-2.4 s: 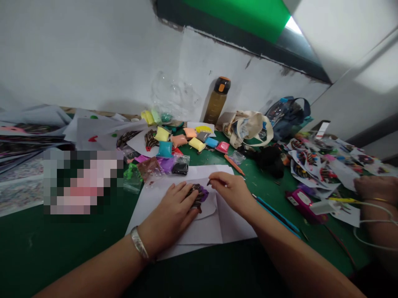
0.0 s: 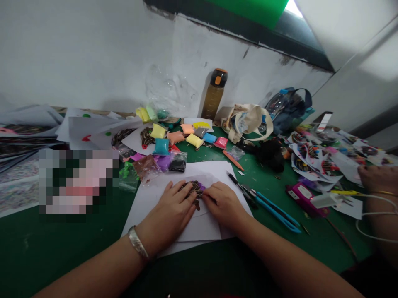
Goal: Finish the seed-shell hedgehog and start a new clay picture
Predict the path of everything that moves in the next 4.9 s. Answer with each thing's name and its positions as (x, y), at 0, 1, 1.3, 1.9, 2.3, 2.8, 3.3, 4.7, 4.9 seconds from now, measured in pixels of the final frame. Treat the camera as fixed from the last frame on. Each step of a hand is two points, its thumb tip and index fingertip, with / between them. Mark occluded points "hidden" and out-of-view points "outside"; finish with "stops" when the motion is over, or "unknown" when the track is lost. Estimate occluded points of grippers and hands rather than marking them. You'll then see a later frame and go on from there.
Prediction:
right hand: (204, 195)/(204, 202) (201, 147)/(195, 142) (200, 153)/(196, 154) (212, 176)/(204, 173) (211, 177)/(204, 179) (207, 182)/(200, 181) (206, 181)/(201, 185) (204, 163)/(200, 166) (193, 155)/(189, 158)

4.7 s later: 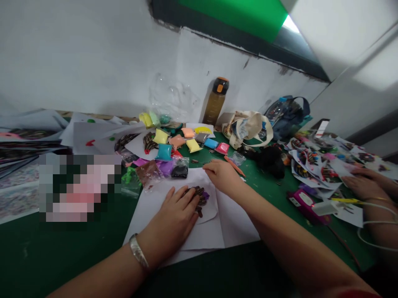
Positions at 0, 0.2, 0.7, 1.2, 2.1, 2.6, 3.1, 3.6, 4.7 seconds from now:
striped sunflower seed shell: (194, 161) (192, 162) (207, 189) (206, 193) hidden hidden hidden hidden hidden
right hand: (207, 169)/(202, 171) (195, 161)/(192, 163) (211, 187)/(207, 189) (210, 189)/(207, 194) (214, 181)/(210, 183) (208, 161)/(205, 163) (215, 194)/(209, 196) (215, 194)/(207, 193) (212, 196)/(208, 199)

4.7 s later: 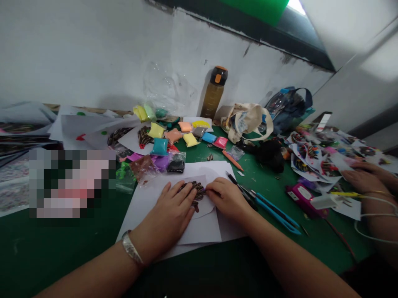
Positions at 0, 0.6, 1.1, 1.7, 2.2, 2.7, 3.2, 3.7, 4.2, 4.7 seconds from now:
left hand: (193, 208)/(199, 192) (193, 210)/(199, 193) (192, 208)/(199, 186) (185, 202)/(191, 181) (158, 179)/(163, 168) (158, 197)/(169, 195) (156, 200)/(171, 194) (155, 202)/(172, 191) (156, 201)/(172, 190) (162, 201)/(172, 195)
right hand: (208, 190)/(204, 194) (208, 187)/(201, 185) (206, 191)/(196, 187) (206, 190)/(196, 187) (208, 189)/(199, 182) (206, 190)/(199, 186) stops

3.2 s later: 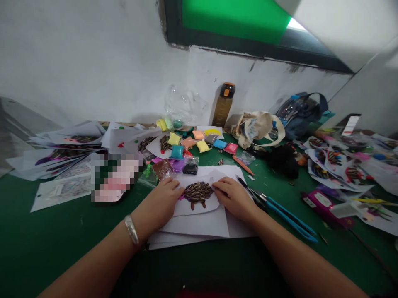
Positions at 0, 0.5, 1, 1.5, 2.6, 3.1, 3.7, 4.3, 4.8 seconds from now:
small clear bag of green clay: (148, 175) (148, 175) (148, 175) (148, 175) (150, 169) (184, 184) (191, 180) (193, 181) (198, 191)
left hand: (175, 194)/(186, 191) (174, 195)/(187, 188) (175, 195)/(188, 187) (179, 195)/(187, 192) (146, 167)/(151, 159) (178, 180)/(182, 172) (193, 191)/(193, 197) (192, 191)/(188, 202) (193, 194)/(190, 207)
right hand: (216, 189)/(210, 187) (215, 189)/(210, 187) (216, 189)/(210, 187) (216, 189)/(210, 187) (215, 189)/(209, 188) (195, 197)/(184, 184) (193, 189)/(193, 191) (191, 195)/(190, 195) (194, 193)/(197, 199)

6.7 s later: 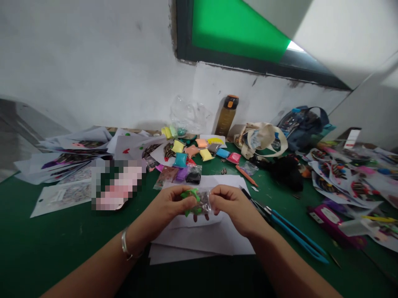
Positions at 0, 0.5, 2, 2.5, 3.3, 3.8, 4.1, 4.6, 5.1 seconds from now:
small clear bag of green clay: (198, 202) (195, 200) (195, 201) (198, 203) (202, 209) (199, 207) (202, 207) (202, 210) (201, 213)
left hand: (199, 199)/(199, 199) (194, 192)/(194, 191) (197, 197)/(193, 196) (197, 198)/(193, 202) (201, 204)/(200, 214) (196, 197)/(198, 206) (199, 201)/(201, 208) (199, 202)/(202, 211) (199, 204)/(200, 213)
right hand: (209, 198)/(211, 205) (209, 198)/(208, 209) (200, 207)/(204, 216) (200, 212)/(201, 215) (201, 210)/(199, 203) (201, 209)/(195, 199) (203, 206)/(198, 201) (205, 205)/(199, 203) (205, 206)/(199, 206)

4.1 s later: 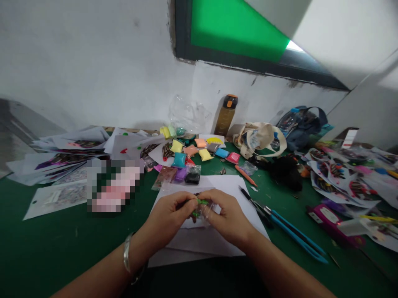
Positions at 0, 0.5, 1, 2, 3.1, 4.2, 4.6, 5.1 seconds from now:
small clear bag of green clay: (201, 208) (201, 211) (200, 214) (196, 211) (180, 192) stops
left hand: (197, 202)/(200, 209) (198, 204)/(201, 212) (198, 205)/(199, 215) (192, 199)/(192, 210) (180, 181)/(179, 188) (179, 181)/(179, 185) (179, 181)/(179, 186) (180, 182)/(180, 188)
right hand: (202, 207)/(197, 202) (204, 206)/(198, 205) (204, 207)/(198, 208) (199, 213)/(193, 199) (213, 187)/(215, 200) (217, 188)/(215, 185) (216, 188)/(216, 191) (214, 190)/(216, 189)

